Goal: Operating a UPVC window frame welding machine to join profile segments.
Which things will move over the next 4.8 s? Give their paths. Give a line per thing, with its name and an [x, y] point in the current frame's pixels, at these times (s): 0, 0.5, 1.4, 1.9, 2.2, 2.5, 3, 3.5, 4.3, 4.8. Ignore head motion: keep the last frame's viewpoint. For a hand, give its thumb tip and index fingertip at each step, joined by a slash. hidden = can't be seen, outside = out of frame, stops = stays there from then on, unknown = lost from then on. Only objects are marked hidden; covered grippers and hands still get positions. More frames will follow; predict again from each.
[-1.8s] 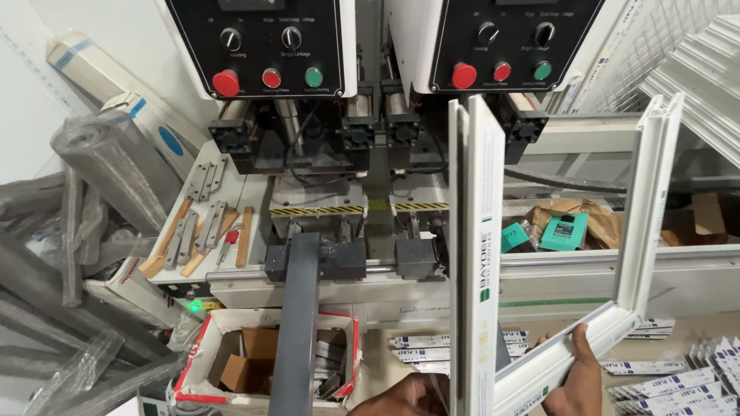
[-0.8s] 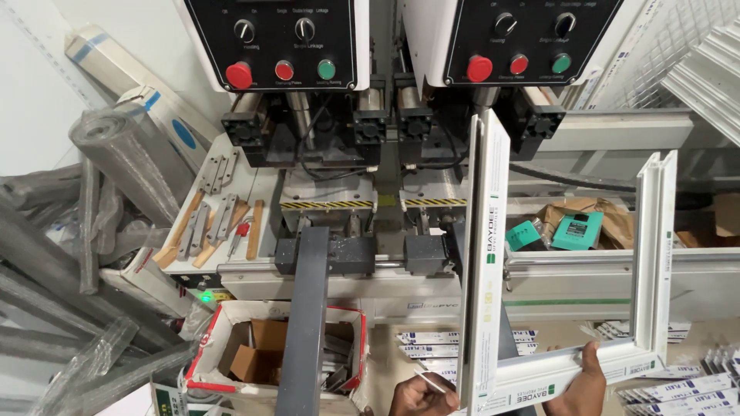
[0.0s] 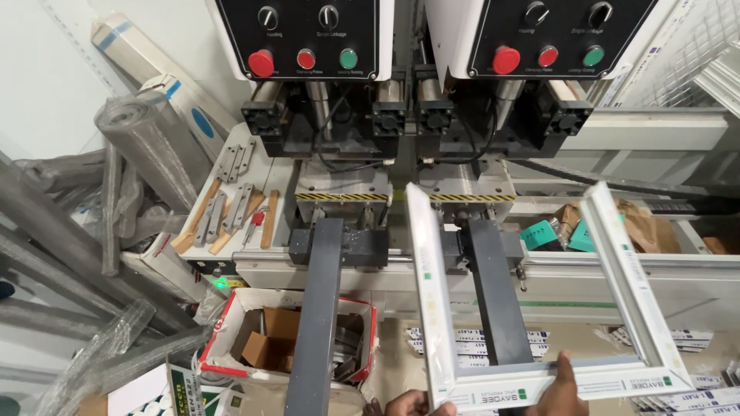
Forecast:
white U-shaped UPVC window frame: [557, 382] [487, 361] [418, 305] [406, 270] [406, 230] [402, 224] stops
right hand: [564, 355]/[552, 362] [490, 332]/[499, 339] [421, 307]/[422, 316] [398, 278]/[422, 288] [396, 240]/[395, 242] [409, 243]/[413, 241] [454, 210]/[459, 216] [480, 169]/[496, 158] [525, 119]/[553, 77] [524, 123]/[554, 79]

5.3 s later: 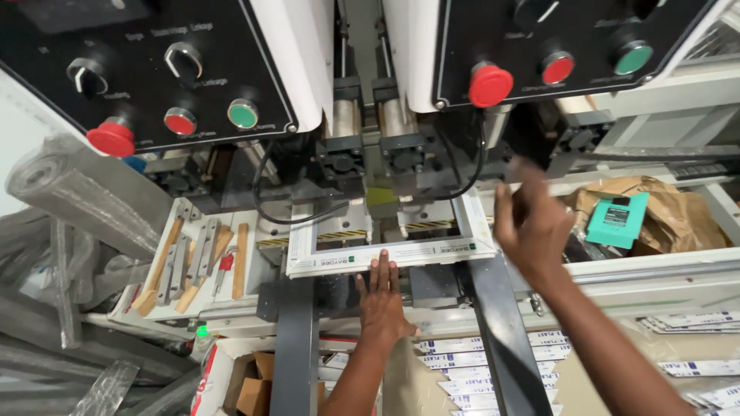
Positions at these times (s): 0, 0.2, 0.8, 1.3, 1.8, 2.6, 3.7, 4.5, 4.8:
left hand: [417, 336]/[388, 260] [415, 334]/[386, 260] [418, 332]/[384, 259] [382, 312]/[361, 258] [339, 314]/[304, 271] stops
right hand: [501, 187]/[516, 167] [453, 242]/[461, 250] [436, 223]/[444, 234] [439, 224]/[446, 233] [364, 261]/[372, 269] [225, 189]/[191, 144] [288, 172]/[241, 115] [287, 172]/[236, 122] [287, 176]/[231, 124]

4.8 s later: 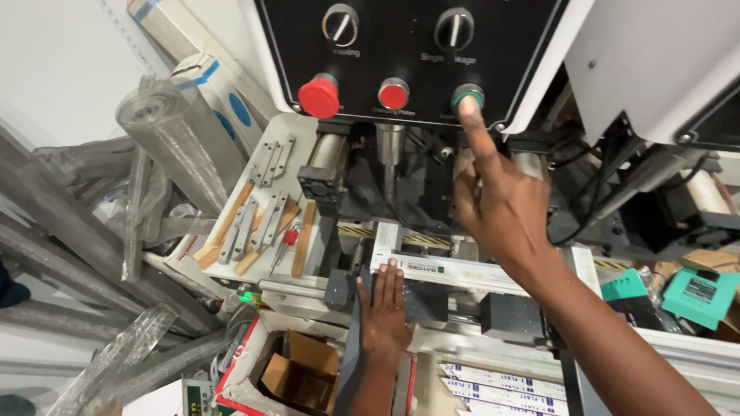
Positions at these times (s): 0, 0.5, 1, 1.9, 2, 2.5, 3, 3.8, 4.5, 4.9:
left hand: [416, 325]/[396, 270] [412, 322]/[393, 267] [406, 289]/[389, 251] [383, 243]/[368, 234] [382, 244]/[366, 234] [377, 254]/[368, 262] [387, 245]/[358, 247] [381, 250]/[370, 252] [382, 248]/[371, 252] [371, 251]/[368, 250]
right hand: [469, 175]/[474, 110] [575, 352]/[621, 332] [570, 358]/[598, 342] stops

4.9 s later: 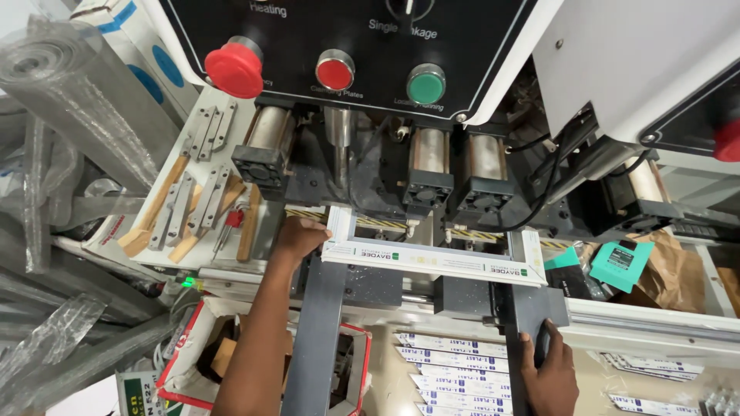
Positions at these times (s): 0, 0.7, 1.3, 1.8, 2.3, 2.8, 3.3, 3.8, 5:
left hand: [329, 234]/[325, 232] [318, 235]/[331, 209] [310, 244]/[309, 220] [317, 245]/[328, 213] [302, 258]/[311, 238] [348, 307]/[311, 277] stops
right hand: [525, 337]/[550, 320] [524, 335]/[549, 320] [526, 336]/[549, 321] [526, 337]/[550, 321] [528, 337]/[550, 322] [530, 335]/[553, 320] [536, 335]/[559, 321] [532, 334]/[554, 304] [527, 305]/[539, 270]

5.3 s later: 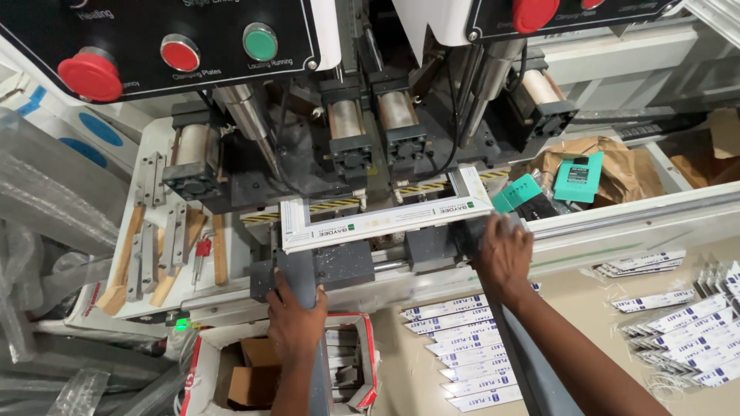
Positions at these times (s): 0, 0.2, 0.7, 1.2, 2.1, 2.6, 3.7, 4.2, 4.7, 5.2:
right hand: [487, 250]/[496, 212] [497, 257]/[507, 229] [498, 255]/[517, 233] [466, 270]/[498, 231] [468, 268]/[501, 232] stops

